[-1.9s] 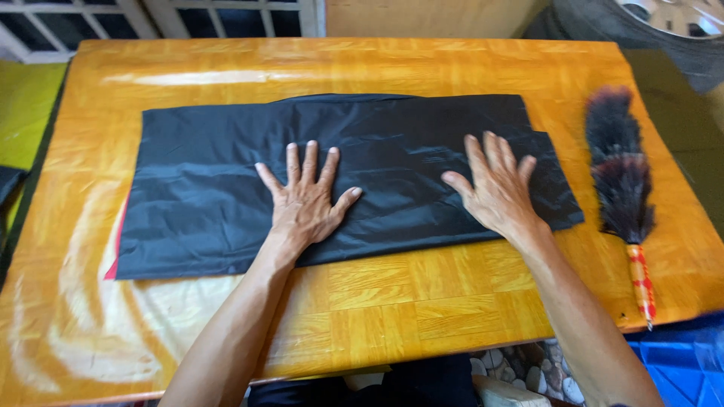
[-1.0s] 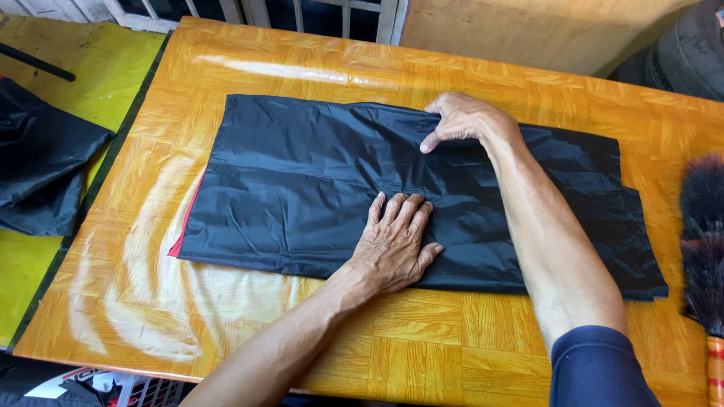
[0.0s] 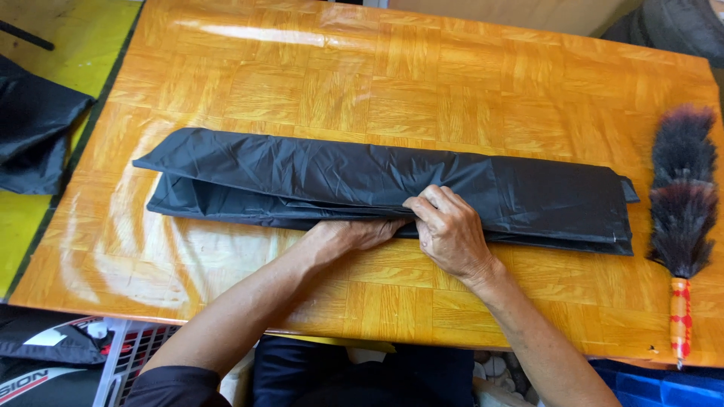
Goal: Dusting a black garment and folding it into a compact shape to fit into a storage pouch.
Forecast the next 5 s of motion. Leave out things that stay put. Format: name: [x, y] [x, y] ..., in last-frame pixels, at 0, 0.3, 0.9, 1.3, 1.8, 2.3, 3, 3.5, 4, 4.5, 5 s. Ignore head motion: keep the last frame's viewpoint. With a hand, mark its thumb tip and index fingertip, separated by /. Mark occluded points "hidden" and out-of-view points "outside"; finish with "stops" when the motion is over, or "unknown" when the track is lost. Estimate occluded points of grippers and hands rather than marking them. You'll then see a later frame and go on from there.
black garment: [396, 187] [399, 191] [395, 194] [387, 192] [388, 193] [388, 192] [388, 192] [388, 190] [389, 191] [385, 191] [364, 193]
left hand: [397, 224]/[407, 209] [361, 214]/[376, 200] [319, 205]/[322, 187] [233, 193]/[228, 164] [137, 138]/[133, 115] [188, 134]/[196, 134] [171, 148]/[179, 125] [170, 126]/[169, 115] [174, 125]/[169, 129] [169, 130]/[155, 127] [178, 123]/[157, 130]
right hand: [417, 214]/[409, 211] [421, 213]/[412, 213] [409, 226]/[407, 219] [407, 231]/[404, 221] [407, 230]/[404, 223] [425, 228]/[396, 215] [427, 228]/[395, 211] [427, 228]/[393, 205] [430, 229]/[397, 211] [428, 229]/[398, 216] [424, 230]/[406, 227]

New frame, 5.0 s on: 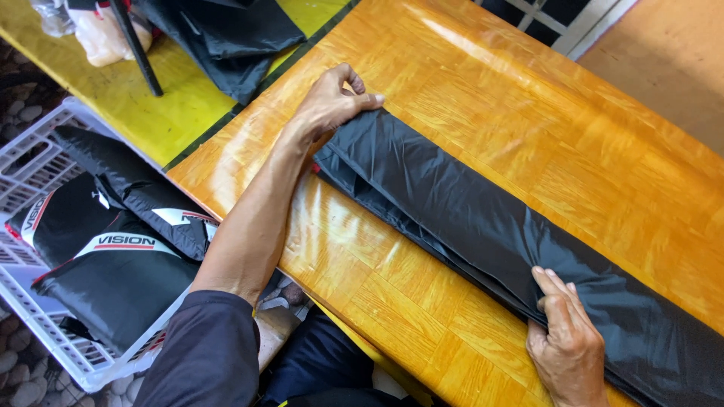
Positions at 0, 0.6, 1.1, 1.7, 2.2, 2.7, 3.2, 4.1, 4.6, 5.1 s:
black garment: [520, 258] [519, 250] [517, 247] [518, 256] [554, 277] [520, 258] [513, 255] [542, 267] [537, 268] [530, 264]
left hand: [382, 99]/[359, 93] [378, 86]/[375, 106] [380, 96]/[377, 93] [486, 195]/[485, 145] [510, 264]/[524, 260] [467, 270]/[513, 267] [505, 313]/[545, 285] [526, 318]/[545, 280] [571, 299]/[593, 251] [572, 301]/[591, 253]
right hand: [551, 324]/[539, 313] [552, 326]/[538, 309] [552, 329]/[540, 312] [553, 328]/[542, 274] [541, 315]/[565, 310] [514, 317]/[515, 311] [654, 381]/[661, 367] [597, 272]/[635, 254] [612, 288]/[658, 269] [664, 306]/outside

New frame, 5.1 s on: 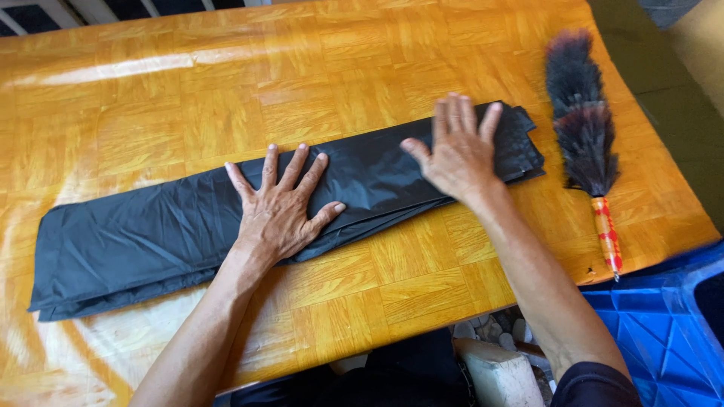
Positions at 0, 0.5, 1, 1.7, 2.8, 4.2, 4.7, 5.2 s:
black garment: [305, 203] [318, 195] [309, 203] [314, 206] [299, 213] [285, 207] [295, 205] [293, 210]
left hand: [342, 206]/[327, 158] [314, 188]/[293, 150] [246, 206]/[193, 173] [212, 205]/[188, 178] [166, 233]/[109, 200] [72, 207]/[55, 190] [33, 207]/[5, 187] [148, 232]/[115, 198]
right hand: [407, 143]/[439, 103] [315, 176]/[314, 136] [304, 194]/[308, 138] [220, 218]/[204, 183] [205, 247]/[201, 186] [124, 272]/[116, 205] [124, 281]/[116, 207] [143, 278]/[119, 201]

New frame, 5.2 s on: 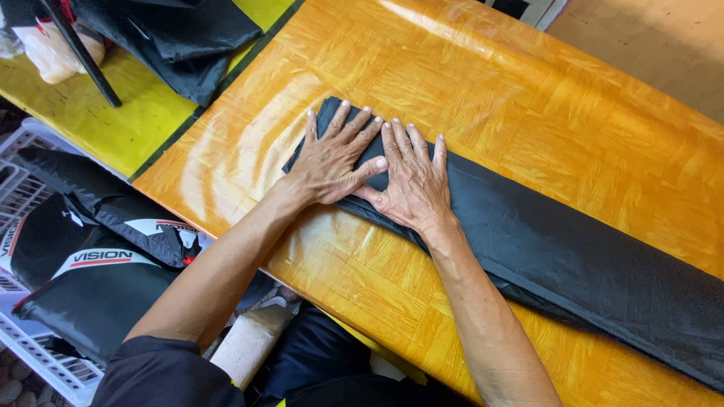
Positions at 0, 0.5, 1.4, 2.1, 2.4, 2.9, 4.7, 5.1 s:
black garment: [502, 235] [502, 234] [481, 220] [479, 227] [479, 222] [479, 222] [478, 213] [474, 219]
left hand: [390, 163]/[380, 120] [398, 180]/[381, 118] [484, 241]/[489, 169] [583, 284]/[597, 229] [588, 291]/[604, 234] [627, 320]/[650, 262] [646, 342]/[681, 263] [620, 336]/[646, 231]
right hand: [353, 189]/[384, 126] [444, 223]/[493, 167] [455, 235]/[492, 170] [575, 245]/[609, 216] [592, 252]/[625, 223] [674, 280]/[701, 258] outside [686, 247]/[659, 216]

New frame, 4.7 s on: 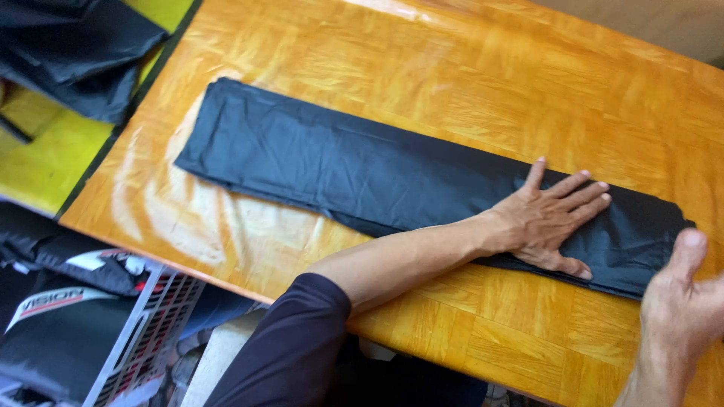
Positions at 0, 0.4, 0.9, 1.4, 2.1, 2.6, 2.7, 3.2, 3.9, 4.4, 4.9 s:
black garment: [421, 187] [417, 193] [424, 200] [419, 196] [434, 203] [430, 204] [428, 199] [415, 197] [397, 191] [383, 191] [375, 191]
left hand: [589, 279]/[609, 197] [568, 277]/[573, 172] [411, 220]/[398, 136] [400, 201]/[374, 127] [322, 141]/[269, 105] [325, 151]/[250, 98] [336, 151]/[268, 92] [567, 240]/[581, 206] [565, 263]/[589, 213] [563, 263]/[588, 210] [558, 267]/[591, 209]
right hand: [690, 221]/[697, 232] [604, 182]/[585, 155] [532, 193]/[552, 168] [558, 224]/[596, 184] [553, 229]/[594, 185] [550, 231]/[593, 186] [551, 231]/[595, 185] [555, 234]/[601, 186] [657, 244]/[658, 256] outside/[719, 254] [597, 248]/[644, 244]

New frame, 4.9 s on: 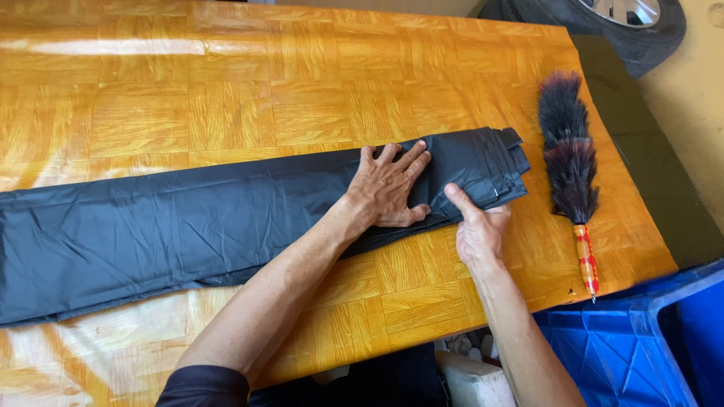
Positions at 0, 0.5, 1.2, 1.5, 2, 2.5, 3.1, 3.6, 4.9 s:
black garment: [243, 220] [240, 219] [230, 222] [233, 222] [229, 224] [230, 221] [233, 219] [242, 220] [224, 223]
left hand: [425, 212]/[428, 154] [430, 205]/[432, 146] [401, 156]/[414, 134] [400, 156]/[413, 137] [369, 100]/[385, 108] [370, 102]/[378, 100] [354, 91]/[356, 76] [376, 173]/[386, 140] [381, 192]/[388, 173]
right hand: [446, 184]/[474, 165] [438, 198]/[441, 165] [435, 216]/[424, 170] [410, 144]/[413, 124] [379, 168]/[389, 139] [369, 173]/[381, 142] [365, 179]/[379, 144] [375, 185]/[382, 137] [392, 133]/[389, 139]

